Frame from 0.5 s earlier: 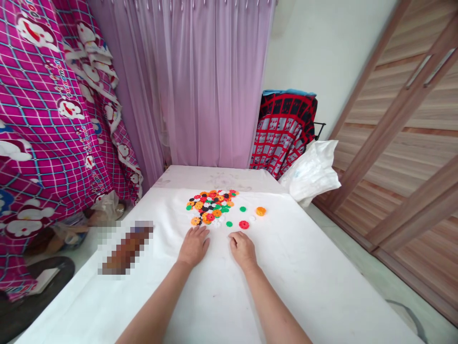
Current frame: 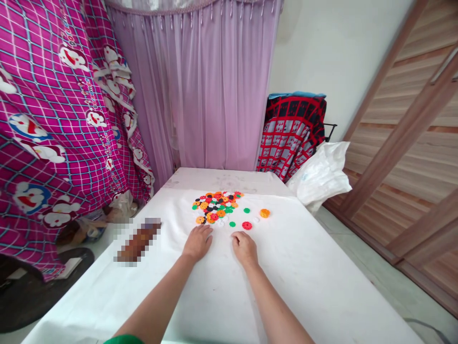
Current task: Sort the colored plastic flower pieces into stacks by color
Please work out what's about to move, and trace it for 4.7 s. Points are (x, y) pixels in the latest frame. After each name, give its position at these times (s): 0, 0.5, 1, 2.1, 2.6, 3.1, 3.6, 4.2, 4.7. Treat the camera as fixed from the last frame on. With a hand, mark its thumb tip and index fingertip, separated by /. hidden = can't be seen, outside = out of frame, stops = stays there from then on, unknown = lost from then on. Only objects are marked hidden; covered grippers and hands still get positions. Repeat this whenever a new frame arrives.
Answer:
red flower piece: (214, 217) (214, 217) hidden (230, 231) (250, 225) stops
green flower piece: (233, 224) (233, 224) (233, 224) (233, 224) (233, 224) (233, 224) (234, 224) (248, 208) (247, 209)
left hand: (210, 236)/(213, 230) (215, 221)/(212, 212) (215, 217)/(216, 217) (212, 226)/(209, 215) stops
right hand: (237, 238)/(230, 237) (237, 239)/(231, 238) (238, 237)/(234, 233) (230, 235)/(233, 221) (247, 227)/(255, 215) (251, 232)/(253, 221) (235, 228)/(233, 227) (251, 210)/(250, 204) (251, 211)/(249, 206)

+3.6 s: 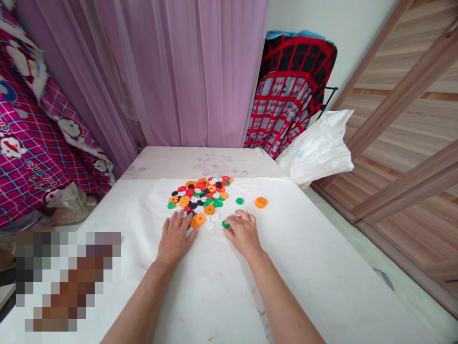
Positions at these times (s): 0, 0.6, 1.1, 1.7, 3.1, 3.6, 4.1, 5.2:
green flower piece: (225, 225) (240, 199) (240, 201) (240, 201) (240, 201) (240, 201) (240, 201) hidden
orange flower piece: (210, 209) (210, 209) (210, 209) (209, 209) (261, 200) stops
green flower piece: hidden hidden hidden hidden (211, 211) (211, 211) (211, 211) (240, 200)
right hand: (227, 228)/(224, 227) (243, 200)/(242, 193) (243, 202)/(241, 196) (207, 213)/(210, 205) (262, 200)/(262, 193) (220, 216)/(215, 214) (212, 213)/(212, 210) (243, 201)/(243, 194)

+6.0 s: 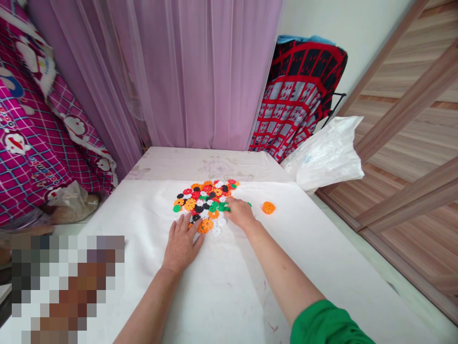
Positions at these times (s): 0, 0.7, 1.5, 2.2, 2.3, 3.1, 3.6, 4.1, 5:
green flower piece: (227, 208) (249, 203) (246, 205) (247, 206) (247, 206) hidden hidden hidden hidden
green flower piece: (221, 207) (221, 207) (221, 207) (220, 207) (220, 207) (248, 203) (246, 204) (246, 204) hidden
right hand: (228, 211)/(226, 204) (251, 206)/(250, 196) (252, 206)/(250, 199) (220, 210)/(220, 205) (221, 210)/(220, 204) (252, 202)/(250, 201) (243, 206)/(248, 198) (246, 205)/(247, 200) (236, 201)/(236, 193)

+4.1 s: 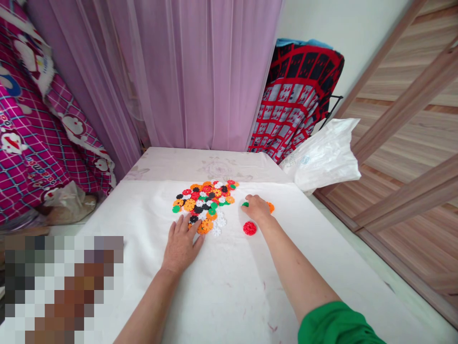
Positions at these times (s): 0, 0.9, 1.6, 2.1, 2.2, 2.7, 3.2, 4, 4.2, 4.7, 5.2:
red flower piece: (250, 227) (250, 227) (250, 227) (250, 227) (250, 227) (250, 227) (250, 227) (250, 227) (250, 227) (246, 230) (242, 234)
green flower piece: hidden (237, 199) (245, 206) (246, 206) (246, 206) hidden hidden hidden hidden hidden hidden
green flower piece: (212, 211) (212, 211) (212, 211) (212, 210) (211, 210) (238, 204) (246, 204) stops
left hand: (200, 235)/(200, 221) (200, 235)/(200, 222) (200, 234)/(200, 222) (201, 234)/(201, 222) (201, 234)/(201, 222) (201, 235)/(201, 222) (200, 234)/(200, 222) (197, 241)/(194, 226) (196, 243)/(194, 229) (192, 243)/(190, 228) (208, 241)/(209, 224)
right hand: (245, 206)/(246, 201) (236, 202)/(236, 194) (246, 203)/(245, 196) (209, 212)/(214, 209) (210, 211)/(213, 206) (239, 207)/(239, 200) (248, 206)/(248, 198) (255, 240)/(255, 226) (247, 234)/(252, 219) (243, 230)/(246, 218) (240, 236)/(241, 222)

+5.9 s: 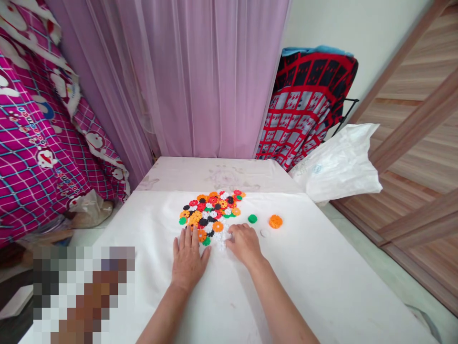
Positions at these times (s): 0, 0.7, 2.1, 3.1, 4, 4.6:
white flower piece: (228, 236) (269, 225) hidden hidden hidden hidden
white flower piece: hidden (238, 239) (238, 237) (254, 231) hidden hidden
white flower piece: hidden hidden hidden hidden (235, 226) (254, 230)
right hand: (229, 238)/(228, 234) (269, 228)/(268, 223) (238, 238)/(239, 235) (255, 232)/(252, 226) (237, 230)/(234, 219) (257, 233)/(255, 222)

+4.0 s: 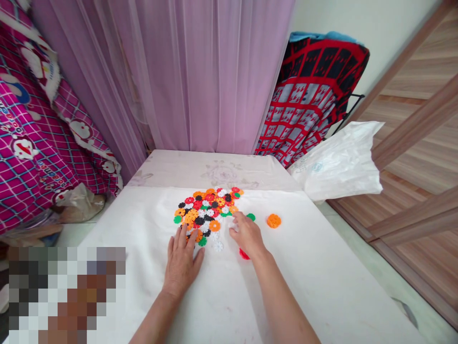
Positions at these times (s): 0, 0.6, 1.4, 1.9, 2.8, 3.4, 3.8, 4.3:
white flower piece: (233, 226) (252, 229) stops
orange flower piece: (215, 226) (215, 226) (214, 226) (212, 224) (274, 219) (270, 221) (269, 215) (272, 195)
right hand: (234, 230)/(232, 218) (254, 232)/(252, 221) (213, 228)/(218, 223) (212, 228)/(215, 219) (273, 225)/(271, 210) (273, 226)/(266, 218) (272, 221)/(266, 215) (274, 200)/(269, 197)

